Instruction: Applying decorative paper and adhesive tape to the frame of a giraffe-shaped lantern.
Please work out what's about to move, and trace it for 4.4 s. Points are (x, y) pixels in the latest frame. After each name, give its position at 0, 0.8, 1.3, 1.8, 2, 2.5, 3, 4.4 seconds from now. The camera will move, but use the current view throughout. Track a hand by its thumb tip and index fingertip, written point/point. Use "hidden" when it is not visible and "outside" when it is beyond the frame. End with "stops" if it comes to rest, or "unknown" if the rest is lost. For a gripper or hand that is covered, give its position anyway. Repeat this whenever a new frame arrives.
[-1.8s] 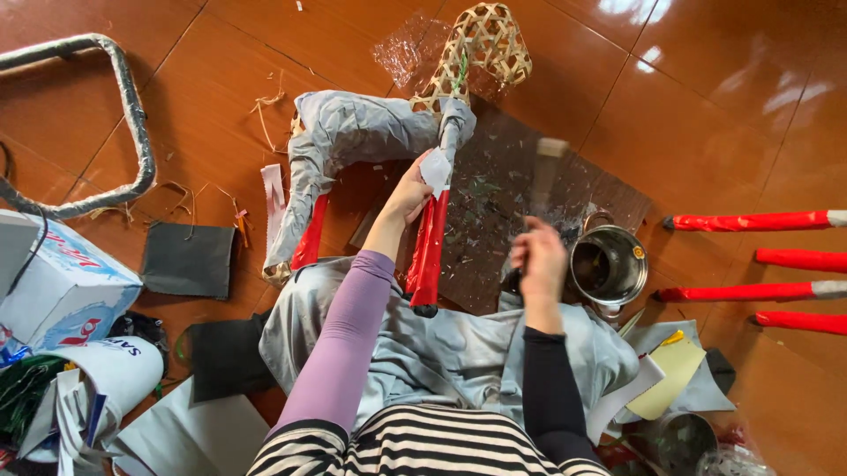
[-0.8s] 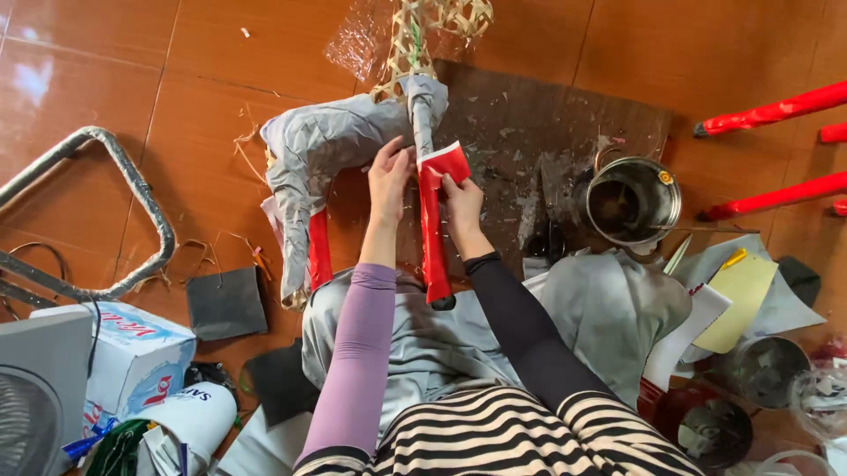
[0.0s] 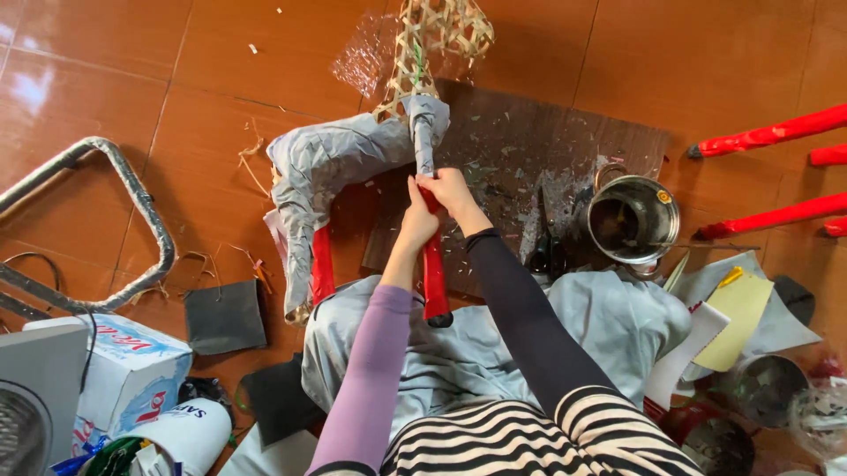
giraffe lantern frame: (371, 152) (438, 136) (451, 164) (398, 201) stops
left hand: (445, 207)/(407, 176) (326, 255)/(315, 241) (425, 267)/(408, 246) (253, 382)/(249, 379) (233, 441)/(223, 441) (276, 467)/(267, 471) (278, 448)/(261, 455) outside/(262, 471)
right hand: (419, 175)/(421, 181) (507, 275)/(485, 269) (559, 266)/(558, 265) (426, 426)/(418, 427) (429, 457)/(419, 450) (405, 454)/(406, 448) (404, 444)/(406, 442) (390, 435)/(394, 438)

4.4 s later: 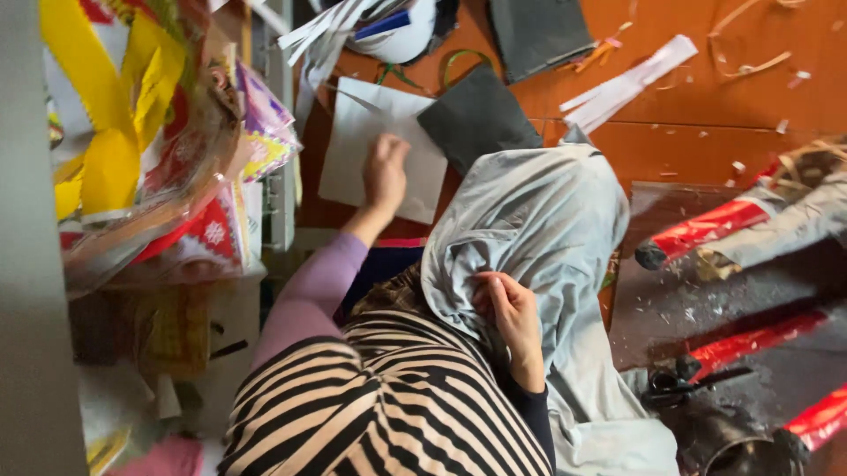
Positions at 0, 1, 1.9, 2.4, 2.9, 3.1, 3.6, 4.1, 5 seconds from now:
left hand: (399, 154)/(406, 146) (343, 136)/(339, 134) (723, 233)/(731, 226) (620, 218)/(605, 195) (620, 204)/(611, 186) (626, 199)/(621, 179) (650, 201)/(646, 176) (661, 176)/(661, 150) (672, 188)/(670, 166)
right hand: (487, 279)/(478, 281) (526, 287)/(516, 268) (500, 347)/(499, 316) outside outside outside (536, 436)/(544, 438) (544, 381)/(539, 377) (472, 417)/(476, 439)

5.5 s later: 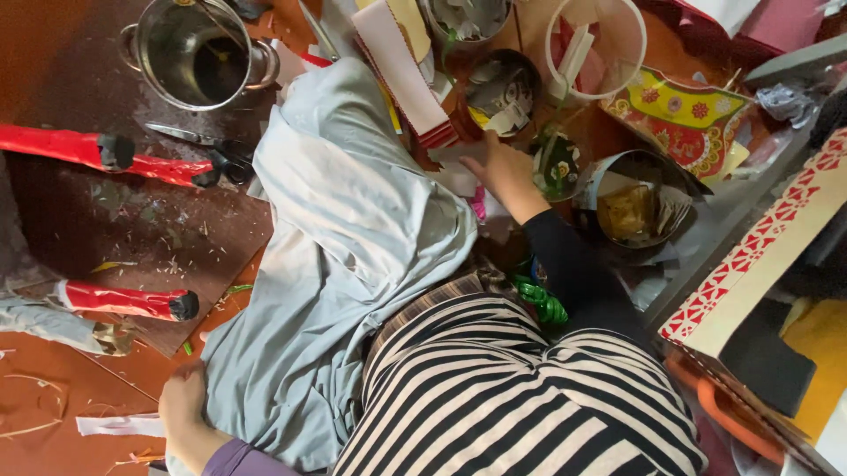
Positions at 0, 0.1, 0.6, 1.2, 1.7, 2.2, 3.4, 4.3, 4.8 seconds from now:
stack of red and white paper strips: (404, 73) (404, 73) (388, 59) (383, 63) (386, 63) (388, 39) (377, 150) stops
left hand: (198, 360)/(194, 362) (199, 361)/(195, 365) (204, 357)/(201, 360) (216, 357)/(213, 359) (229, 352)/(228, 356) (223, 343)/(220, 349) (222, 388)/(217, 386) (187, 354)/(197, 339) (219, 437)/(170, 418)
right hand: (463, 161)/(489, 135) (463, 152)/(490, 129) (416, 146)/(416, 130) (429, 147)/(414, 124) (417, 126)/(422, 122) (410, 122)/(411, 114) outside unknown

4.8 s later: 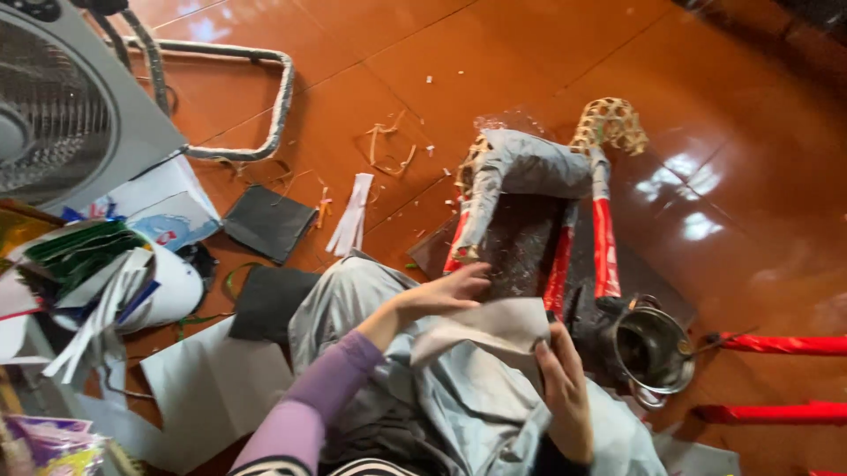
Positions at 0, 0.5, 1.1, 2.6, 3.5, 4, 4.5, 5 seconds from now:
giraffe lantern frame: (543, 172) (543, 172) (543, 172) (543, 172) (543, 172) (543, 204) (528, 214) (514, 216)
light grey paper sheet: (483, 333) (488, 320) (492, 310) (466, 318) (453, 241) (459, 256) (457, 271) (466, 287)
left hand: (471, 309)/(491, 277) (434, 276)/(452, 271) (440, 291)/(428, 238) (443, 297)/(455, 301) (436, 245)/(463, 256) (459, 271)/(466, 274) (463, 270)/(462, 264) (476, 269)/(463, 253)
right hand: (545, 344)/(539, 336) (570, 318)/(563, 322) (540, 329)/(548, 311) (521, 310)/(517, 302) (473, 274)/(482, 263) (478, 254)/(485, 256) (472, 263)/(468, 262) (472, 275)/(463, 267)

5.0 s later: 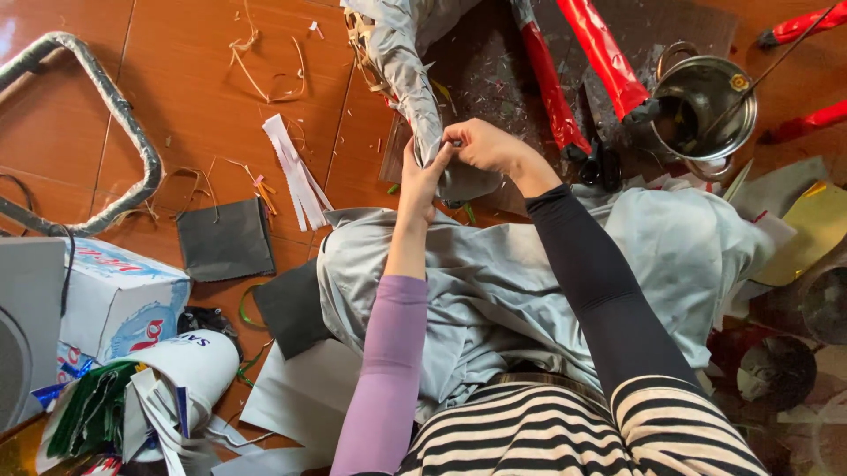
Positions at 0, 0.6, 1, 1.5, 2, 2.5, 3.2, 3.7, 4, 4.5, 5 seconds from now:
giraffe lantern frame: (443, 26) (435, 31) (433, 36) (425, 46) (444, 34) outside (441, 23) outside stops
light grey paper sheet: (453, 172) (463, 172) (455, 169) (443, 163) (451, 160) (459, 156) (441, 178) (414, 169) stops
black paper sheet: (291, 307) (291, 307) (291, 307) (291, 307) (291, 307) (291, 307) (291, 307) (291, 307) (291, 307) (278, 296) (225, 299)
left hand: (449, 147)/(422, 131) (451, 148)/(444, 133) (447, 145)/(448, 142) (429, 137)/(447, 130) (446, 146)/(443, 120) (426, 138)/(437, 135) (422, 153)/(428, 144) (424, 126)/(382, 111) (356, 130)/(338, 117) (278, 311)/(235, 324) (216, 305)/(217, 311)
right hand: (449, 154)/(434, 153) (486, 198)/(475, 190) (460, 149)/(447, 149) (416, 125)/(440, 84) (395, 105)/(424, 49) (433, 162)/(460, 118) (445, 191)/(466, 154) (470, 215)/(462, 209) (471, 216)/(473, 214) (461, 203)/(465, 211) (457, 213)/(457, 215)

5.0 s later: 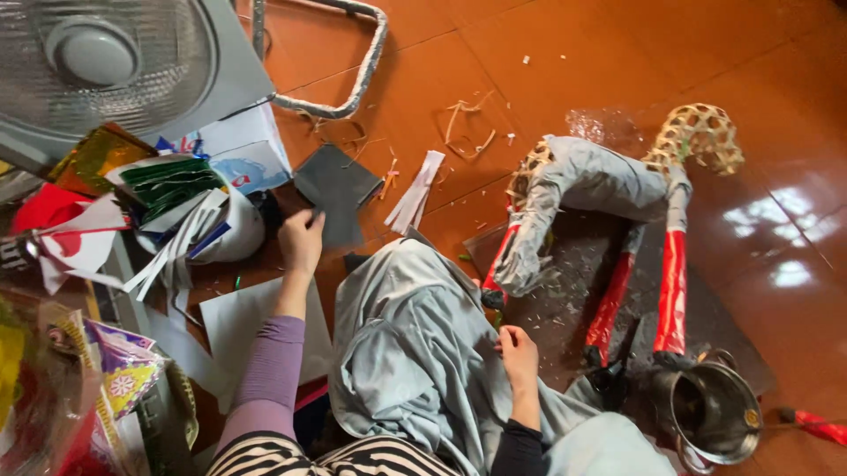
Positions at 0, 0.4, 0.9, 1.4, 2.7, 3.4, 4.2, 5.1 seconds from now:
giraffe lantern frame: (609, 192) (609, 192) (609, 192) (609, 192) (620, 207) (607, 211) (600, 217) (587, 219)
black paper sheet: (339, 214) (500, 313) (513, 351) (498, 301) (517, 285) (516, 282) (517, 292) (533, 294)
left hand: (324, 212)/(316, 216) (493, 322)/(506, 315) (486, 343)/(491, 334) (477, 273)/(496, 285) (513, 268)/(514, 269) (519, 269)/(517, 272) (533, 270)/(524, 246) (537, 272)/(534, 257)
right hand: (502, 328)/(499, 329) (536, 339)/(516, 317) (550, 350)/(553, 336) (532, 297)/(539, 279) (529, 271)/(538, 272) (532, 270)/(538, 272) (539, 275)/(546, 269) (532, 288)/(529, 278)

